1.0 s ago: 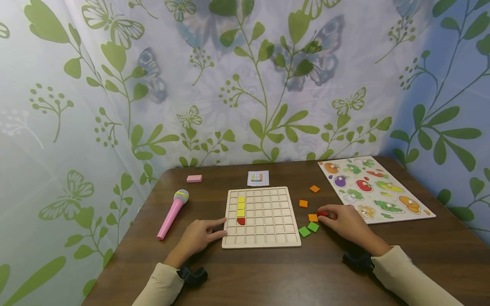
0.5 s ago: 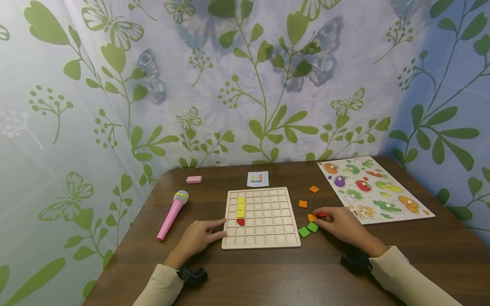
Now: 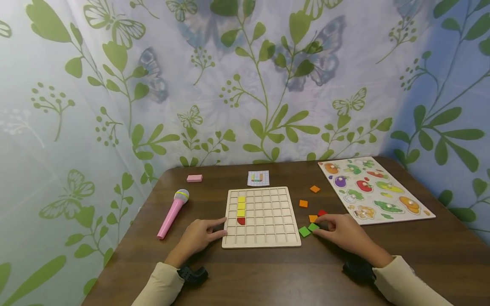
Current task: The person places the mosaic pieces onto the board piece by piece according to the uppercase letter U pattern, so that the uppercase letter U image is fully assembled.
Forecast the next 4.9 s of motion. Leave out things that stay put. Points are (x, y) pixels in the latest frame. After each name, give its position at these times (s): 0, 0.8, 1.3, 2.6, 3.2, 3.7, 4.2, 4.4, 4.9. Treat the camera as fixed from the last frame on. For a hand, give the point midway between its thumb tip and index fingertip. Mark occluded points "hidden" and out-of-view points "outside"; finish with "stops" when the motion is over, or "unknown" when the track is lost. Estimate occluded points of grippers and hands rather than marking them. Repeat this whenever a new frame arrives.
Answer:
green square mosaic tile: (313, 227) (314, 226) (313, 226) (272, 220) (255, 220) (250, 220) stops
right hand: (318, 229) (319, 230) (319, 228) (277, 221) (259, 221) stops

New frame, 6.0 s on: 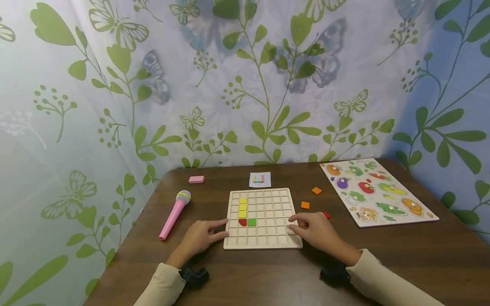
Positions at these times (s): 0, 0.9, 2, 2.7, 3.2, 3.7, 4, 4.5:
green square mosaic tile: hidden (305, 232) (306, 231) (302, 229) (293, 225) (278, 222) (268, 221) (261, 221)
right hand: (292, 226) (309, 235) (309, 234) (305, 232) (296, 227) (279, 225) (270, 223) (263, 223)

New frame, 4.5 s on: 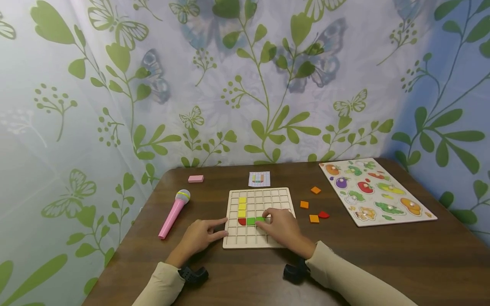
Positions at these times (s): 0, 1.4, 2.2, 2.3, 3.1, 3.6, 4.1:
right hand: (263, 222) (266, 221) (286, 216) (289, 216) (323, 217) stops

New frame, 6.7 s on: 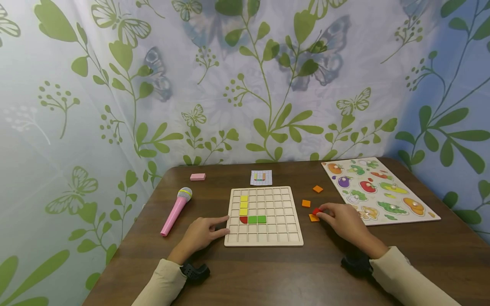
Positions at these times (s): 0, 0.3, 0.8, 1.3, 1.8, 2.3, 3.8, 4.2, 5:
red quarter-circle mosaic tile: (316, 211) (307, 215) (292, 216) (278, 217) (273, 218) stops
right hand: (321, 214) (312, 217) (296, 218) (281, 220) (277, 220) (275, 217) (308, 217) (317, 220) (320, 219)

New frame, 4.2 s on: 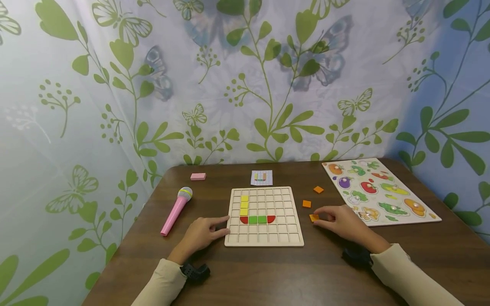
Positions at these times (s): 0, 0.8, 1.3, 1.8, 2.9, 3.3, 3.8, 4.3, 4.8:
orange square mosaic tile: (314, 218) (314, 218) (314, 218) (309, 214) (283, 208) (280, 209) (271, 210) stops
right hand: (317, 220) (320, 220) (320, 219) (314, 217) (288, 210) (283, 210) (275, 211) stops

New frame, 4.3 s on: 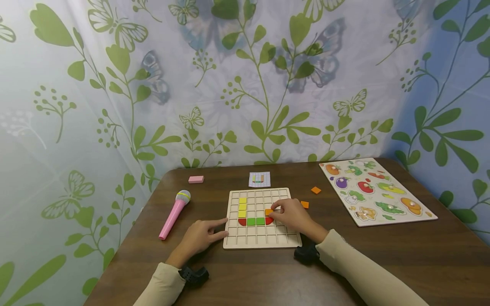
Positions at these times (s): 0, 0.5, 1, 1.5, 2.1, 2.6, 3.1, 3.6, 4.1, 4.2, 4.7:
orange square mosaic tile: (305, 205) (305, 205) (305, 205) (305, 205) (304, 205) (304, 204) (305, 205) (304, 204) (300, 203) (297, 202) (286, 203)
right hand: (273, 214) (273, 213) (275, 213) (292, 205) (307, 204) (309, 205) (309, 205) (308, 205) (304, 204) (302, 204) (288, 204)

